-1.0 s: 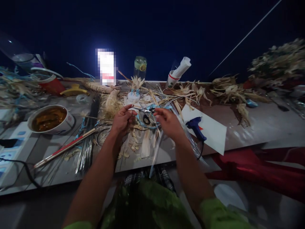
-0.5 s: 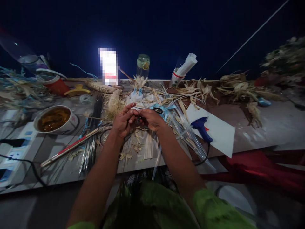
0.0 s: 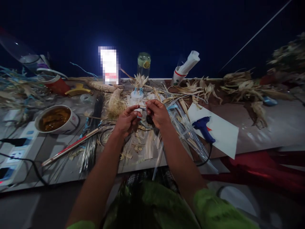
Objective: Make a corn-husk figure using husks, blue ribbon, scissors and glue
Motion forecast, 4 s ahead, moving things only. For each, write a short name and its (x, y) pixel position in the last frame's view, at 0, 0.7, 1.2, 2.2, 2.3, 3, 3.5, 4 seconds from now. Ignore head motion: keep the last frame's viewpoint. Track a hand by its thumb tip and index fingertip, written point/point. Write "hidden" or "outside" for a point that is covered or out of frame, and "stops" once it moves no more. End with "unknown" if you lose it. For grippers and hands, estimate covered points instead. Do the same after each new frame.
thin husk-wrapped stem: (142, 107) (142, 108) (141, 108) (143, 106) (142, 106) (139, 106) (139, 106) (135, 106)
left hand: (140, 113)/(139, 107) (142, 114)/(141, 108) (142, 114)/(142, 108) (140, 113)/(141, 107) (140, 113)/(140, 107) (140, 112)/(139, 106) (138, 111)/(138, 105) (132, 109)/(131, 102)
right hand: (147, 102)/(147, 103) (143, 103)/(143, 105) (143, 103)/(143, 105) (147, 101)/(150, 97) (142, 104)/(146, 100) (139, 106)/(142, 102) (145, 105)/(143, 105) (153, 102)/(152, 100)

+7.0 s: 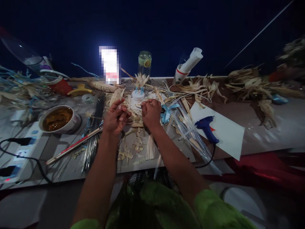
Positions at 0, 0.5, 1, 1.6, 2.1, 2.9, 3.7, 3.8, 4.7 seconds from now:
long tapered corn husk: hidden hidden (151, 104) (151, 105) (151, 105) (150, 106) (150, 107) (151, 106) (146, 99)
left hand: (124, 106)/(123, 100) (131, 114)/(134, 106) (132, 110)/(133, 104) (139, 112)/(137, 106) (135, 109)/(136, 107) (134, 111)/(133, 110) (142, 116)/(138, 114) (142, 116)/(139, 114) (137, 112)/(133, 111)
right hand: (143, 105)/(142, 105) (128, 122)/(127, 121) (154, 98)/(153, 97) (156, 97)/(155, 96) (158, 96)/(158, 95) (157, 98)/(157, 97) (157, 97)/(157, 97) (157, 97)/(157, 97) (160, 97)/(157, 94)

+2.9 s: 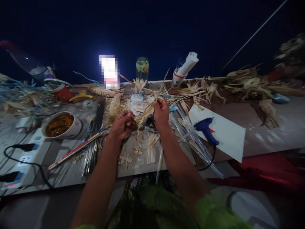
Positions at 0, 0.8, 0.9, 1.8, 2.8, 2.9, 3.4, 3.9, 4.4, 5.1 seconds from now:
long tapered corn husk: (148, 110) (149, 111) (149, 110) (144, 104) (156, 99) (156, 99) (156, 105) stops
wide flat pale corn husk: (152, 152) (152, 152) (152, 152) (152, 152) (152, 152) (152, 152) (152, 152) (148, 154) (142, 154) (134, 120)
left hand: (133, 115)/(132, 114) (140, 120)/(137, 118) (140, 120)/(137, 118) (135, 117)/(131, 115) (127, 110)/(129, 112) (125, 110)/(127, 111) (129, 114)/(130, 112) (131, 115)/(131, 114) (132, 115)/(132, 115) (131, 115)/(128, 114)
right hand: (155, 101)/(155, 101) (155, 101)/(155, 101) (155, 101)/(155, 101) (157, 101)/(155, 98) (151, 107)/(154, 100) (152, 107)/(152, 102) (144, 130)/(144, 124) (151, 139)/(150, 129) (150, 144)/(146, 146) (141, 122)/(140, 122)

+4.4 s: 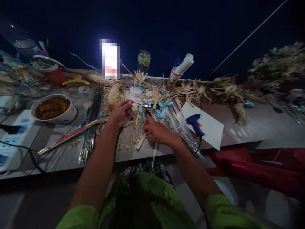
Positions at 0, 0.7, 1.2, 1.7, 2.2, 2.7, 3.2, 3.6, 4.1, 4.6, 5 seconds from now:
black-handled scissors: (149, 108) (149, 108) (149, 108) (149, 108) (148, 109) (148, 110) (149, 111) (162, 106) (144, 108) (142, 106) (142, 106)
wide flat pale corn husk: (142, 140) (135, 108) (132, 103) (133, 102) (138, 99) stops
left hand: (134, 103)/(133, 103) (133, 103)/(129, 102) (124, 98)/(119, 99) (126, 97)/(121, 98) (133, 101)/(129, 101) (130, 100)/(125, 100) stops
right hand: (149, 131)/(145, 134) (141, 111)/(139, 112) (157, 91)/(158, 90) (135, 103)/(135, 108) (138, 100)/(141, 105) (147, 110)/(149, 110) (149, 115)/(152, 109) (160, 110)/(158, 105) (144, 116)/(140, 110) (140, 112)/(137, 107) (140, 113)/(138, 108)

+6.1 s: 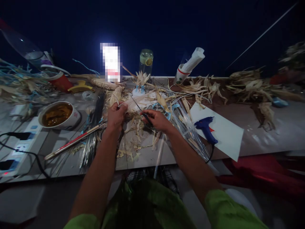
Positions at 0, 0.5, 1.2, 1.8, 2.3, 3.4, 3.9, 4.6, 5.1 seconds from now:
black-handled scissors: (142, 112) (143, 113) (152, 103) (149, 103) (150, 109) (150, 115) stops
wide flat pale corn husk: (138, 103) (136, 105) (138, 106) (141, 107) (136, 104) (138, 106) (139, 108) (142, 109) (143, 107)
left hand: (128, 105)/(124, 104) (128, 105)/(124, 105) (136, 108)/(132, 107) (139, 110)/(135, 111) (136, 107)/(131, 108) (139, 110)/(134, 110) (143, 112)/(138, 112) stops
right hand: (141, 118)/(139, 114) (142, 118)/(142, 114) (145, 107)/(148, 100) (143, 107)/(146, 102) (152, 116)/(151, 109) (141, 109)/(141, 106) (140, 111)/(142, 108) (141, 111)/(142, 111) (144, 110)/(145, 114)

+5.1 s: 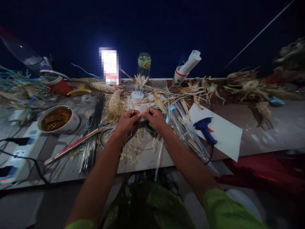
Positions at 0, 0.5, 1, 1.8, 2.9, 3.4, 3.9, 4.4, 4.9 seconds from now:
wide flat pale corn husk: (142, 110) (141, 111) (141, 112) (139, 114) (143, 110) (140, 109) (133, 110) (136, 111) (136, 112)
left hand: (142, 115)/(139, 115) (144, 117)/(140, 119) (143, 118)/(140, 119) (141, 118)/(139, 119) (142, 115)/(139, 116) (134, 110)/(132, 111) (128, 107)/(125, 108) (135, 111)/(132, 112) (135, 112)/(132, 112)
right hand: (143, 113)/(144, 117) (142, 114)/(143, 118) (141, 115)/(144, 118) (145, 111)/(147, 114) (153, 105)/(150, 110) (151, 107)/(149, 107) (135, 138)/(127, 128) (152, 118)/(152, 113) (151, 121)/(151, 112)

